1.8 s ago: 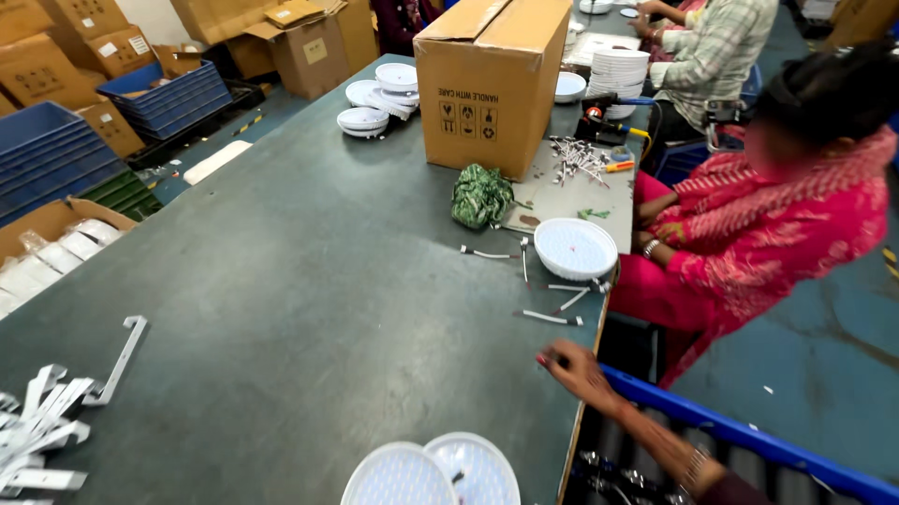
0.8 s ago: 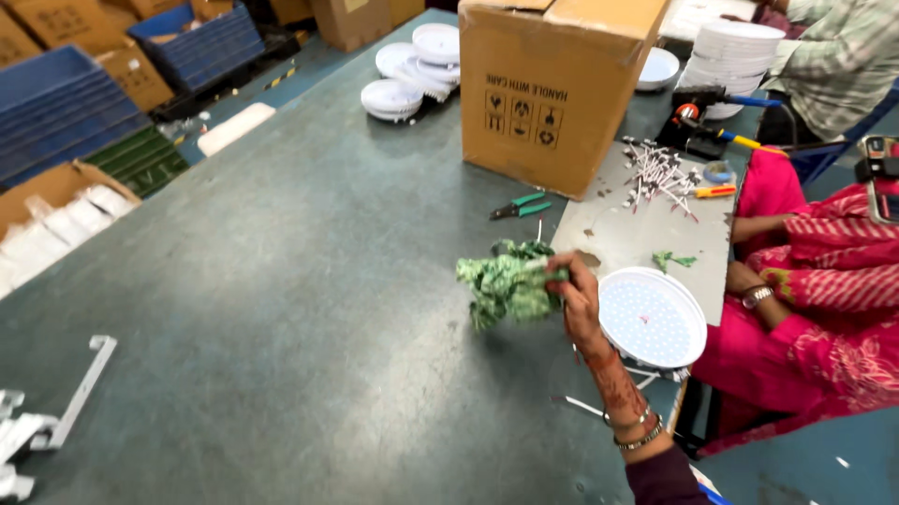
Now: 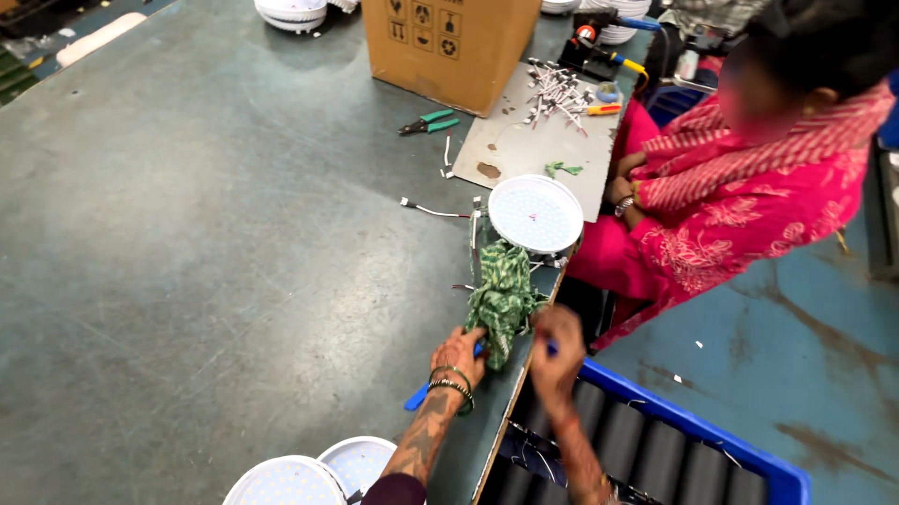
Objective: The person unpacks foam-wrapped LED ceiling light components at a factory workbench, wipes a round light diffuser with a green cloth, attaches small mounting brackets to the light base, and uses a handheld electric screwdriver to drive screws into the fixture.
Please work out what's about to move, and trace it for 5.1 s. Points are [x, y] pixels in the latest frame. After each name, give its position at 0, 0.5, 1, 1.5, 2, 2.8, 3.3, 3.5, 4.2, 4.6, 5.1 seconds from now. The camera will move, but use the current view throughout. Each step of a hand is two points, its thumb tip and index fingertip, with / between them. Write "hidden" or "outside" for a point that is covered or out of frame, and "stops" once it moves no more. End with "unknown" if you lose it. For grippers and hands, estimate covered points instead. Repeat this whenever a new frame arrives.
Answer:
green patterned cloth: [503, 297] [504, 322] [473, 340] [473, 359] [492, 334] [466, 329] [447, 314] [444, 363] [453, 377] [452, 371] [440, 355]
blue utility knife: [438, 382] [449, 324] [381, 333] [420, 324] [422, 307] [314, 342] [343, 318] [293, 395] [343, 431] [381, 378] [385, 317]
left hand: [482, 356]/[484, 329] [476, 315]/[460, 301] [389, 296]/[385, 294] [444, 314]/[435, 306] [454, 304]/[447, 294] [380, 313]/[376, 293] [353, 322]/[352, 302] [354, 391]/[365, 369] [461, 406]/[432, 365] [430, 350]/[420, 340] [416, 305]/[403, 309]
right hand: [539, 336]/[535, 323] [505, 362]/[496, 349] [548, 382]/[552, 371] [485, 350]/[493, 319] [550, 275]/[537, 262] [501, 305]/[510, 306] [527, 302]/[521, 279] [518, 367]/[492, 340] [487, 349]/[458, 332] [466, 320]/[466, 312] [432, 281]/[435, 282]

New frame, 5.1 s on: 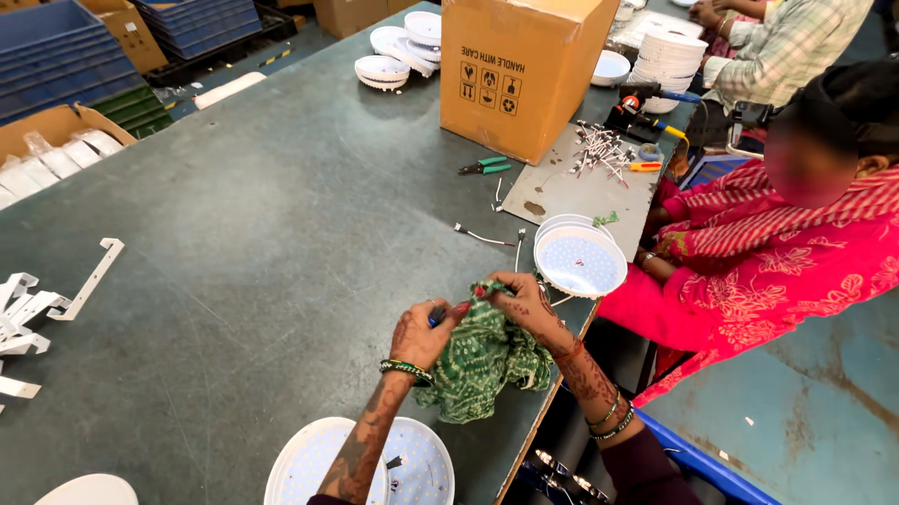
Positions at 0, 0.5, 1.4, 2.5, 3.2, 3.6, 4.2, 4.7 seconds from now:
green patterned cloth: [480, 358] [504, 357] [539, 369] [435, 384] [439, 380] [453, 377] [476, 378] [476, 394]
blue utility knife: [434, 320] [425, 350] [419, 340] [357, 318] [347, 308] [378, 295] [382, 290] [355, 318]
left hand: [463, 311]/[450, 316] [480, 336]/[485, 318] [444, 344]/[439, 344] [389, 324]/[377, 318] [373, 305]/[368, 299] [410, 289]/[400, 291] [411, 283]/[404, 285] [415, 305]/[413, 294]
right hand: [480, 290]/[481, 293] [507, 220]/[507, 223] [575, 228]/[563, 244] [492, 263]/[493, 244] [421, 291]/[421, 294] [420, 271]/[419, 275] [421, 277]/[419, 274] [409, 266]/[420, 276]

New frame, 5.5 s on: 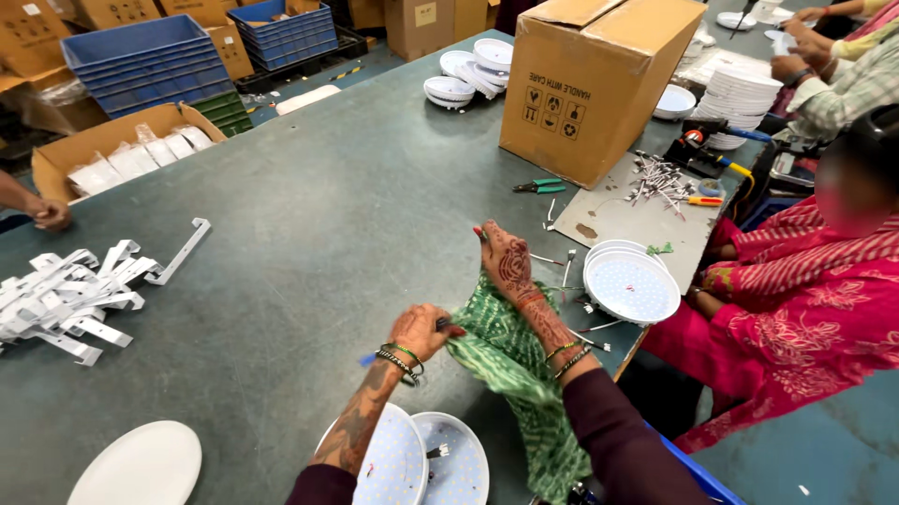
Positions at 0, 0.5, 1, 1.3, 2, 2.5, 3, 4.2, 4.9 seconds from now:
green patterned cloth: [517, 368] [433, 346] [432, 372] [467, 355] [467, 345] [470, 342] [532, 358] [482, 339] [507, 349]
blue utility knife: [393, 348] [144, 381] [203, 390] [329, 368] [368, 349] [349, 354] [277, 322] [382, 356] [414, 387]
left hand: [456, 337]/[443, 331] [225, 353]/[232, 347] [277, 357]/[262, 358] [404, 350]/[381, 343] [415, 312]/[406, 317] [423, 337]/[421, 336] [302, 317]/[302, 320] [414, 302]/[411, 306] [470, 355]/[465, 359]
right hand: [489, 231]/[491, 230] [565, 221]/[571, 220] [427, 342]/[417, 321] [427, 345]/[419, 344] [419, 288]/[430, 291] [501, 243]/[503, 240] [492, 243]/[500, 238] [447, 303]/[448, 299] [511, 238]/[518, 243]

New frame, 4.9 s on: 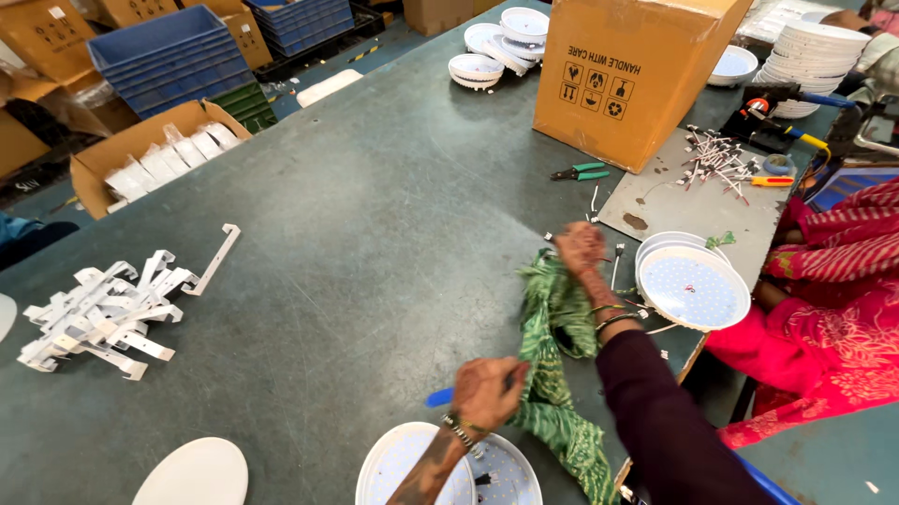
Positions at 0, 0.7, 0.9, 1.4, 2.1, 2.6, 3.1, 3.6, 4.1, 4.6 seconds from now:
green patterned cloth: [555, 358] [569, 299] [575, 300] [595, 231] [595, 231] [595, 231] [595, 231] hidden hidden hidden
small piece of green patterned cloth: hidden [275, 431] [320, 407] [375, 399] [512, 388] [540, 438] [456, 442] outside outside outside
blue utility knife: [455, 394] [199, 360] [247, 349] [296, 354] [339, 359] [580, 271] [580, 271] hidden hidden hidden
left hand: [515, 364]/[509, 367] [226, 338]/[216, 350] [274, 335]/[270, 343] [313, 342]/[314, 339] [281, 318]/[300, 319] [539, 346]/[541, 315] [440, 451]/[430, 408] outside outside outside
right hand: [552, 231]/[559, 236] [538, 284]/[534, 244] [570, 316]/[532, 299] [508, 288]/[497, 249] [531, 356]/[513, 345] [589, 404]/[571, 407] [464, 504]/[460, 442] outside outside outside

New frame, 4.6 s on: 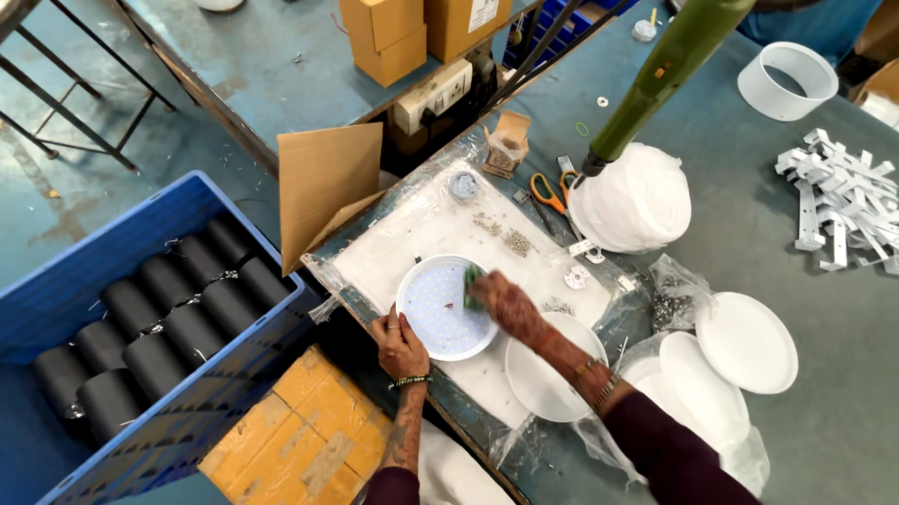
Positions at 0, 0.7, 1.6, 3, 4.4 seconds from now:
small piece of green patterned cloth: [475, 288] [487, 329] [433, 362] [471, 319] [487, 322]
left hand: [403, 314]/[396, 301] [402, 316]/[396, 303] [398, 329]/[393, 317] [383, 327]/[394, 306] [411, 314]/[416, 301]
right hand: [484, 306]/[465, 297] [488, 336]/[464, 327] [460, 367]/[439, 346] [464, 359]/[455, 320] [477, 348]/[464, 316]

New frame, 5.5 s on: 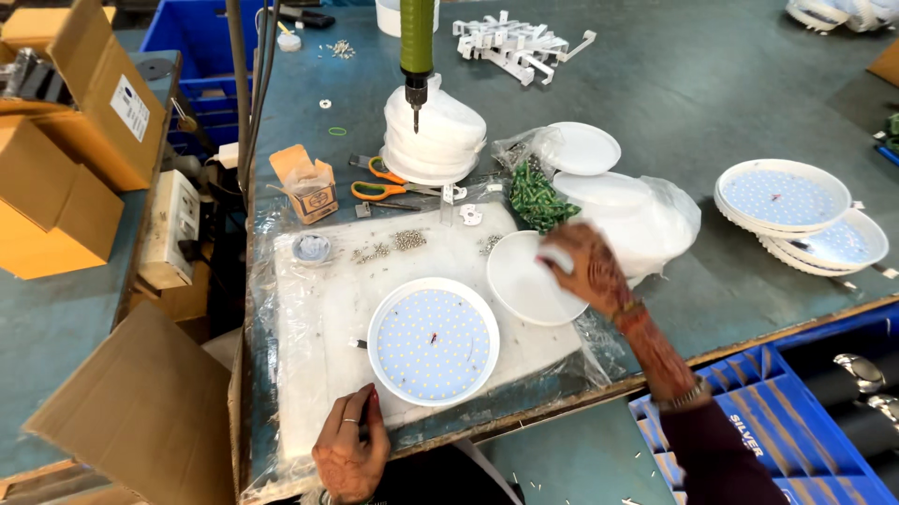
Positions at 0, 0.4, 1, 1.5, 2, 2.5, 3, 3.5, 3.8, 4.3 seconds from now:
round white light diffuser: [537, 278] [549, 239] [454, 314] [456, 320] [470, 316] [511, 301] [496, 305] [488, 310] [466, 333] [476, 375]
left hand: [372, 401]/[369, 385] [368, 389]/[357, 370] [424, 366]/[364, 318] [380, 465]/[349, 425] outside outside/[450, 483] outside outside [399, 461]/[375, 386] [398, 409]/[408, 326]
right hand: [540, 268]/[540, 248] [578, 260]/[577, 242] [523, 289]/[502, 291] [517, 307]/[504, 271] [536, 301]/[517, 267] [576, 295]/[561, 254] [572, 305]/[554, 262] [566, 300]/[550, 266] [541, 310]/[516, 279] [525, 292]/[483, 306]

